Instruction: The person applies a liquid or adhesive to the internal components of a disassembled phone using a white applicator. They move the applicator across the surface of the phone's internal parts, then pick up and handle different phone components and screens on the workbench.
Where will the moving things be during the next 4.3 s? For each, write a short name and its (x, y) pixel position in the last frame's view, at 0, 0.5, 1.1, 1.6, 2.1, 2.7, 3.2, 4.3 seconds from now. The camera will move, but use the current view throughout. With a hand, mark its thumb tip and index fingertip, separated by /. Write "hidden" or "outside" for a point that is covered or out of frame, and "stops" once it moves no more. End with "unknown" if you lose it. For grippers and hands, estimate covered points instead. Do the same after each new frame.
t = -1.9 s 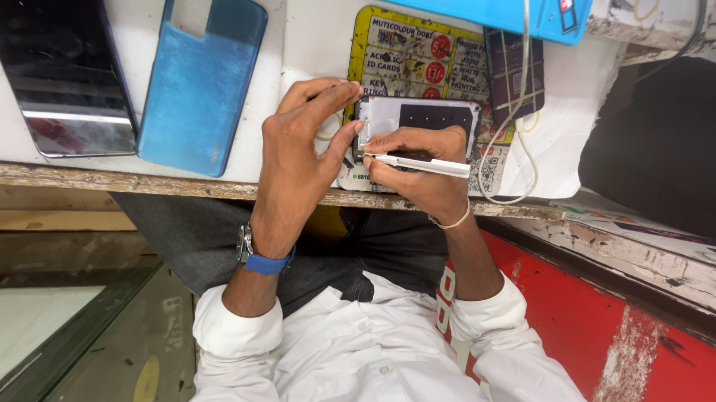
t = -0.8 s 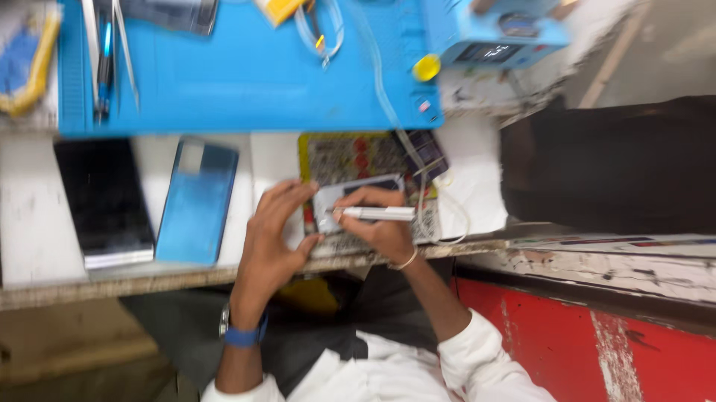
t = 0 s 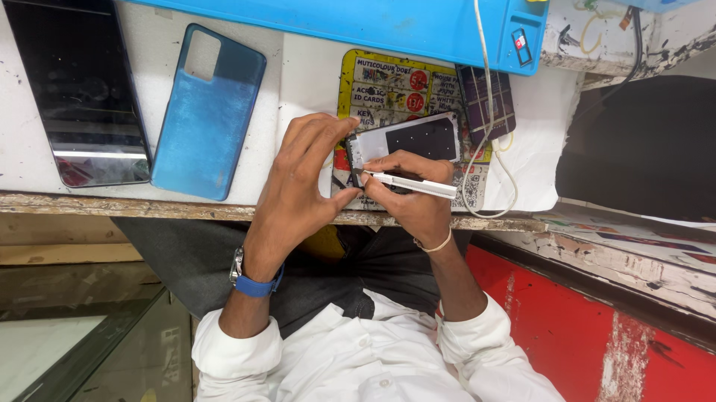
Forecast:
white pen-shaped blade tool: (413, 184) (413, 184) (414, 186) (414, 174) (402, 169) (399, 164) stops
silver and black phone frame: (404, 148) (404, 150) (421, 147) (413, 146) (400, 144) stops
left hand: (360, 198)/(357, 118) (362, 196)/(357, 118) (367, 191)/(368, 116) (360, 192)/(354, 125) (357, 191)/(347, 115) (355, 192)/(343, 115) (353, 192)/(335, 105) (358, 194)/(324, 99)
right hand: (364, 174)/(368, 164) (365, 174)/(367, 162) (376, 180)/(377, 169) (370, 172)/(373, 162) (359, 157)/(365, 148) (356, 151)/(360, 143) (351, 147)/(358, 138) (349, 146)/(357, 139)

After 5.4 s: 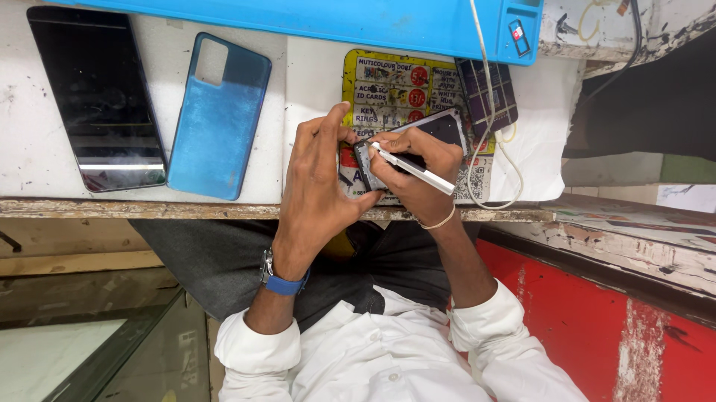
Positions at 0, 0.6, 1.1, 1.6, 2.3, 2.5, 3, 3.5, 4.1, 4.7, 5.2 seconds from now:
white pen-shaped blade tool: (413, 169) (405, 172) (409, 169) (411, 167) (416, 167) (419, 164) (446, 157) (422, 166) (429, 164) (438, 163) (442, 163)
left hand: (377, 195)/(344, 102) (374, 191)/(336, 102) (379, 193)/(335, 105) (379, 193)/(338, 108) (380, 193)/(341, 110) (380, 192)/(342, 112) (381, 195)/(351, 121) (380, 196)/(355, 129) (385, 194)/(355, 138) stops
right hand: (374, 148)/(384, 146) (369, 153)/(382, 152) (374, 148)/(385, 146) (376, 148)/(386, 144) (379, 146)/(391, 143) (381, 144)/(394, 143) (407, 132)/(420, 135) (383, 147)/(396, 142) (394, 144)/(405, 141) (402, 141)/(413, 140) (407, 140)/(419, 139)

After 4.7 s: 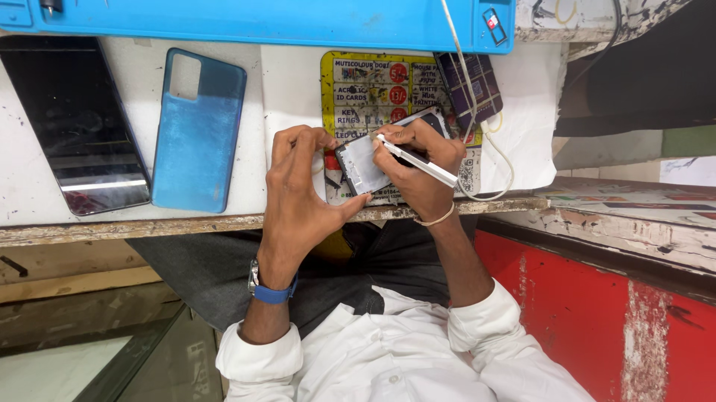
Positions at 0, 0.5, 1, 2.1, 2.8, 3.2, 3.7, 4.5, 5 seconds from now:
white pen-shaped blade tool: (417, 161) (421, 160) (444, 164) (426, 169) (452, 163) (440, 167) (434, 169) (436, 168) (440, 159)
silver and black phone frame: (394, 151) (398, 152) (393, 163) (397, 160) (398, 168) (397, 164) (397, 164) (401, 165) (390, 169)
left hand: (365, 195)/(331, 142) (366, 196)/(332, 143) (361, 206)/(334, 162) (362, 205)/(335, 170) (362, 212)/(334, 172) (359, 215)/(334, 166) (360, 214)/(333, 175) (359, 217)/(334, 173) (351, 216)/(331, 166)
right hand: (379, 141)/(390, 139) (384, 139)/(395, 138) (402, 142)/(416, 144) (391, 149)/(402, 146) (415, 138)/(425, 138) (404, 148)/(415, 145) (399, 150)/(411, 147) (405, 150)/(414, 145) (401, 138)/(413, 137)

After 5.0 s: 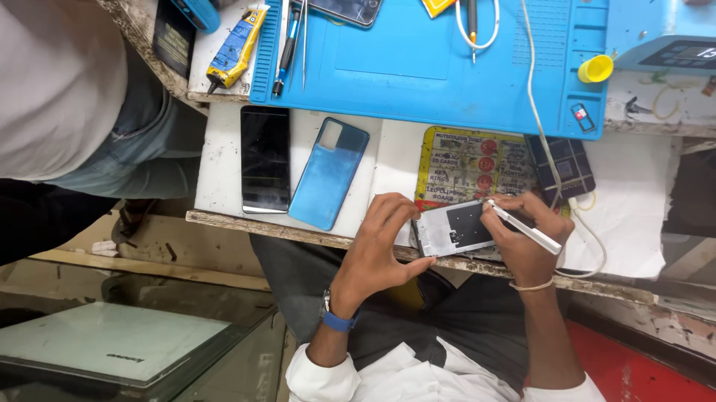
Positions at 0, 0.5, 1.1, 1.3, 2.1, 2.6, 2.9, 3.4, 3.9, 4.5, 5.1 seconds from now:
white pen-shaped blade tool: (524, 227) (527, 233) (542, 235) (531, 237) (528, 235) (530, 234) (547, 233) (520, 222) (540, 235) (528, 238) (497, 249)
silver and black phone frame: (467, 224) (484, 228) (478, 231) (476, 229) (478, 229) (474, 229) (474, 229) (442, 252) (442, 252) (459, 237) (455, 232)
left hand: (429, 262)/(418, 215) (443, 262)/(426, 214) (437, 266)/(422, 218) (437, 266)/(422, 217) (438, 266)/(421, 218) (435, 266)/(420, 218) (432, 264)/(419, 221) (420, 301)/(427, 205) (449, 307)/(440, 217) (429, 270)/(420, 220) (430, 266)/(422, 223)
right hand: (486, 202)/(499, 202) (495, 205)/(507, 202) (504, 208)/(516, 210) (495, 212)/(506, 210) (493, 213)/(502, 209) (501, 209)/(512, 207) (512, 204)/(524, 205) (475, 193)/(487, 196) (499, 203)/(510, 208) (483, 204)/(498, 204) (472, 218)/(484, 217)

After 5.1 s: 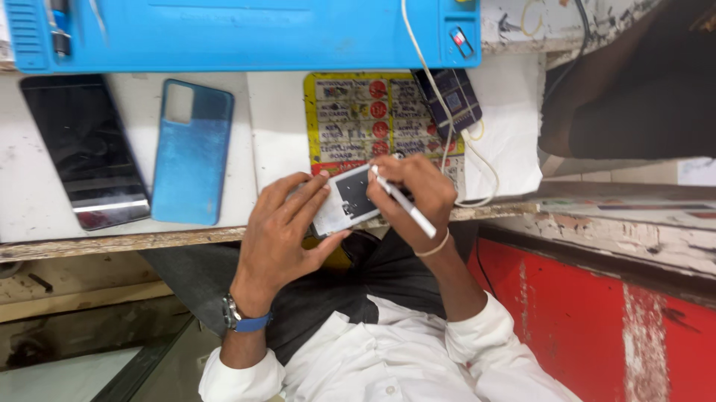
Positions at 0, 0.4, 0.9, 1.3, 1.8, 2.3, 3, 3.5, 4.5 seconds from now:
white pen-shaped blade tool: (403, 202) (433, 181) (438, 198) (443, 213) (416, 191) (415, 191) (424, 189) stops
left hand: (342, 233)/(324, 189) (344, 220)/(327, 176) (338, 198)/(317, 164) (352, 233)/(333, 193) stops
right hand: (374, 175)/(385, 172) (393, 175)/(407, 172) (445, 362)/(449, 353) (407, 186)/(414, 177) (385, 175)/(394, 172) (383, 173)/(392, 168) (388, 169)/(398, 167) stops

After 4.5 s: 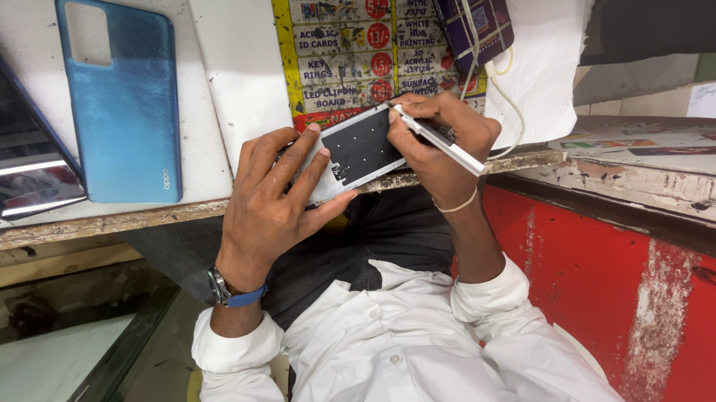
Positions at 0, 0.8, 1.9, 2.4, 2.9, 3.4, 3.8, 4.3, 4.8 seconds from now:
white pen-shaped blade tool: (439, 140) (443, 136) (470, 130) (464, 137) (464, 139) (463, 126) (480, 142) (457, 101) (414, 141)
silver and black phone frame: (352, 152) (356, 151) (358, 150) (356, 149) (357, 150) (356, 148) (338, 106) (362, 83) (365, 77)
left hand: (350, 195)/(324, 152) (351, 194)/(323, 151) (349, 194)/(321, 152) (350, 193)/(322, 151) (348, 193)/(322, 150) (347, 191)/(322, 152) (347, 151)/(306, 128) (374, 166)/(340, 128) (355, 174)/(335, 85)
right hand: (393, 111)/(405, 105) (403, 110)/(415, 104) (422, 103)/(439, 104) (418, 107)/(435, 110) (419, 105)/(434, 107) (416, 102)/(434, 107) (431, 108)/(449, 109) (402, 70)/(417, 65) (361, 130)/(370, 115)

